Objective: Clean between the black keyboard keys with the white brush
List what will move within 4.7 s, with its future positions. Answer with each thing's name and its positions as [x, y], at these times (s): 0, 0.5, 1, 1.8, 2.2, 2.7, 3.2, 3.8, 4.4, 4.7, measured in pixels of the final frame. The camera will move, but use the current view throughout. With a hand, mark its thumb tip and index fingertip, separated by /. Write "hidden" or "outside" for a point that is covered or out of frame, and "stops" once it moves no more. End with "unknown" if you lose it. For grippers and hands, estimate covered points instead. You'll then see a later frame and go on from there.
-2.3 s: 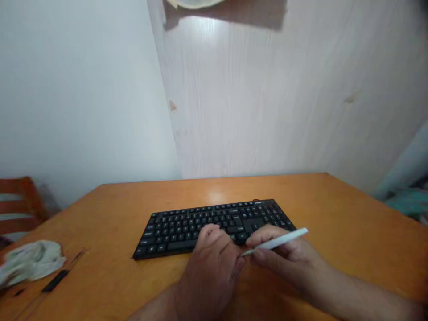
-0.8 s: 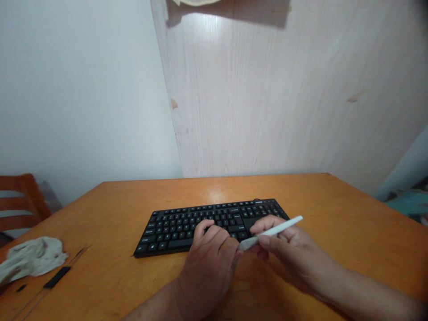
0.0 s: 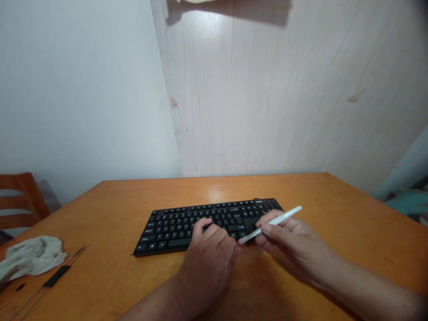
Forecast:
white brush with pink bristles: [270, 225] [269, 231] [269, 230] [284, 195] [285, 194] [282, 196] [285, 196] [289, 193] stops
left hand: [235, 246]/[235, 253] [242, 251]/[247, 237] [239, 253]/[239, 262] [232, 250]/[230, 258] [231, 253]/[230, 260] [233, 253]/[229, 261] [234, 253]/[229, 261] [234, 254]/[230, 262] stops
right hand: [264, 227]/[262, 228] [258, 236]/[258, 241] [259, 241]/[253, 238] [277, 195]/[271, 201] [278, 194]/[272, 197] [275, 196]/[270, 198] [278, 195]/[274, 201] [281, 193]/[275, 199] [280, 194]/[276, 200] [283, 192]/[278, 199]

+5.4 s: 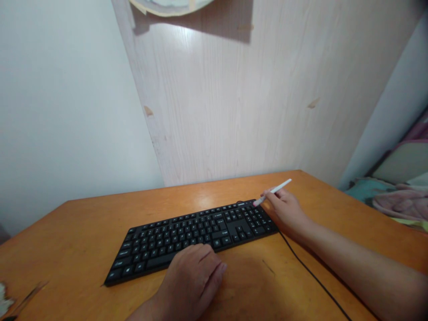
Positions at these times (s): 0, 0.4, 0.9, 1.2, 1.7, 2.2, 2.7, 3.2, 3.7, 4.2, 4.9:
white brush with pink bristles: [272, 192] [275, 190] [274, 192] [276, 191] [274, 195] [265, 201] [250, 226] [252, 245] [253, 224] [253, 243] [249, 235]
black keyboard: [199, 235] [199, 235] [199, 235] [199, 235] [199, 235] [191, 239] [187, 238] stops
left hand: [220, 267]/[216, 276] [220, 266]/[216, 276] [220, 267]/[216, 275] [220, 267]/[216, 276] [220, 266]/[216, 275] [217, 262]/[213, 273] [224, 268]/[224, 237] [228, 267]/[225, 274] [218, 261]/[220, 247] [224, 264]/[223, 268] [234, 273]/[229, 244]
right hand: [264, 193]/[261, 198] [267, 190]/[264, 195] [267, 191]/[265, 196] [269, 188]/[270, 195] [265, 191]/[267, 198] [260, 197]/[258, 206] [242, 231]/[239, 231] [237, 258]/[235, 259] [246, 224]/[247, 231] [236, 260]/[233, 251] [239, 241]/[240, 248]

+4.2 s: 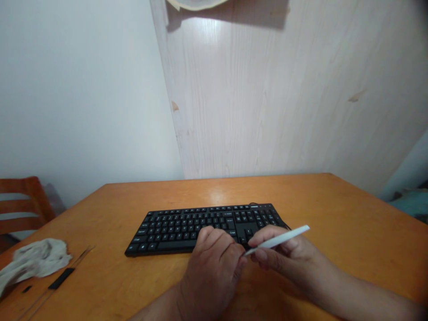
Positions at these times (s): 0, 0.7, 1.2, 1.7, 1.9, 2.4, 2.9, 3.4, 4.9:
white brush with pink bristles: [275, 242] [271, 233] [272, 233] [271, 233] [271, 228] [271, 234] [284, 209] [283, 203] [285, 203]
left hand: [244, 258]/[242, 261] [254, 268]/[249, 239] [243, 253]/[238, 261] [240, 253]/[239, 261] [238, 251]/[237, 260] [245, 258]/[247, 254] [237, 251]/[235, 262] [243, 267]/[236, 276] [244, 267]/[235, 277]
right hand: [257, 256]/[254, 246] [260, 238]/[260, 245] [259, 241]/[256, 240] [262, 239]/[256, 237] [263, 233]/[261, 234] [258, 240]/[257, 246] [272, 211]/[273, 217] [273, 203]/[271, 208] [276, 204]/[274, 209]

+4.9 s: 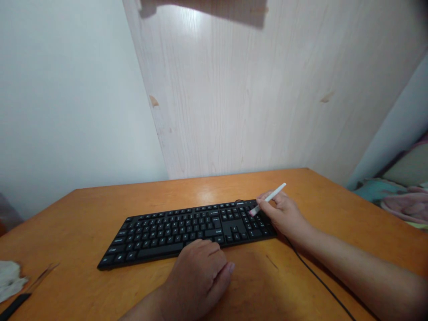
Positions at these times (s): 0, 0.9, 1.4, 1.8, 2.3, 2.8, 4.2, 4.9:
right hand: [259, 200]/[258, 205] [263, 196]/[259, 204] [263, 196]/[260, 205] [263, 196]/[259, 205] [257, 202]/[254, 209] [255, 205]/[252, 212] [266, 197]/[265, 206] [264, 199]/[265, 210]

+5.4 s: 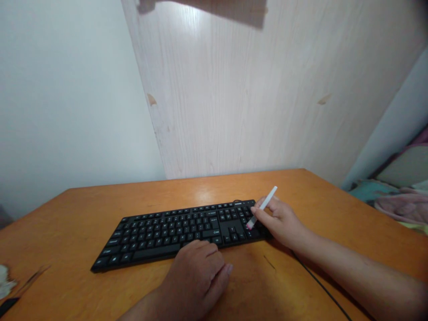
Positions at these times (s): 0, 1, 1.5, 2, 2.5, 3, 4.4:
white brush with pink bristles: [262, 207] [265, 205] [260, 214] [259, 240] [259, 218] [256, 238] [274, 201]
left hand: [226, 268]/[219, 278] [226, 268]/[219, 278] [225, 258]/[224, 254] [232, 262]/[232, 264] [220, 249]/[219, 259] [233, 262]/[231, 260] [224, 264]/[217, 276]
right hand: [253, 208]/[254, 217] [256, 207]/[257, 215] [250, 218]/[249, 225] [241, 253]/[239, 253] [249, 215]/[255, 229] [239, 251]/[237, 249] [263, 201]/[267, 210]

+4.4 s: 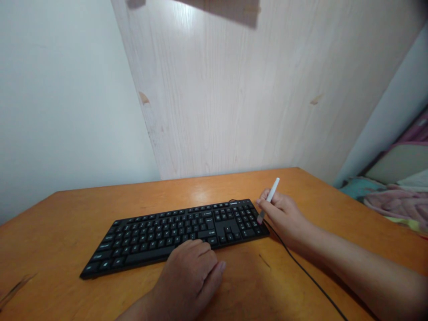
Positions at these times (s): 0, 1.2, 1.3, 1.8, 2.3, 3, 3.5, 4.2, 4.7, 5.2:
white brush with pink bristles: [269, 200] [268, 202] [262, 209] [262, 211] [261, 212] [263, 209] [254, 223] [250, 234] [265, 204] [267, 206]
left hand: [219, 265]/[212, 277] [220, 265]/[212, 278] [220, 265]/[212, 278] [220, 265]/[213, 278] [221, 265]/[213, 277] [220, 266]/[213, 279] [225, 266]/[223, 256] [227, 264]/[219, 271] [218, 260]/[213, 270] [218, 261]/[212, 274]
right hand: [258, 200]/[262, 209] [256, 201]/[259, 211] [250, 209]/[255, 218] [249, 213]/[254, 223] [248, 214]/[253, 223] [250, 210]/[255, 219] [245, 222]/[248, 231] [240, 238]/[240, 248] [256, 204]/[260, 209] [261, 209]/[265, 211]

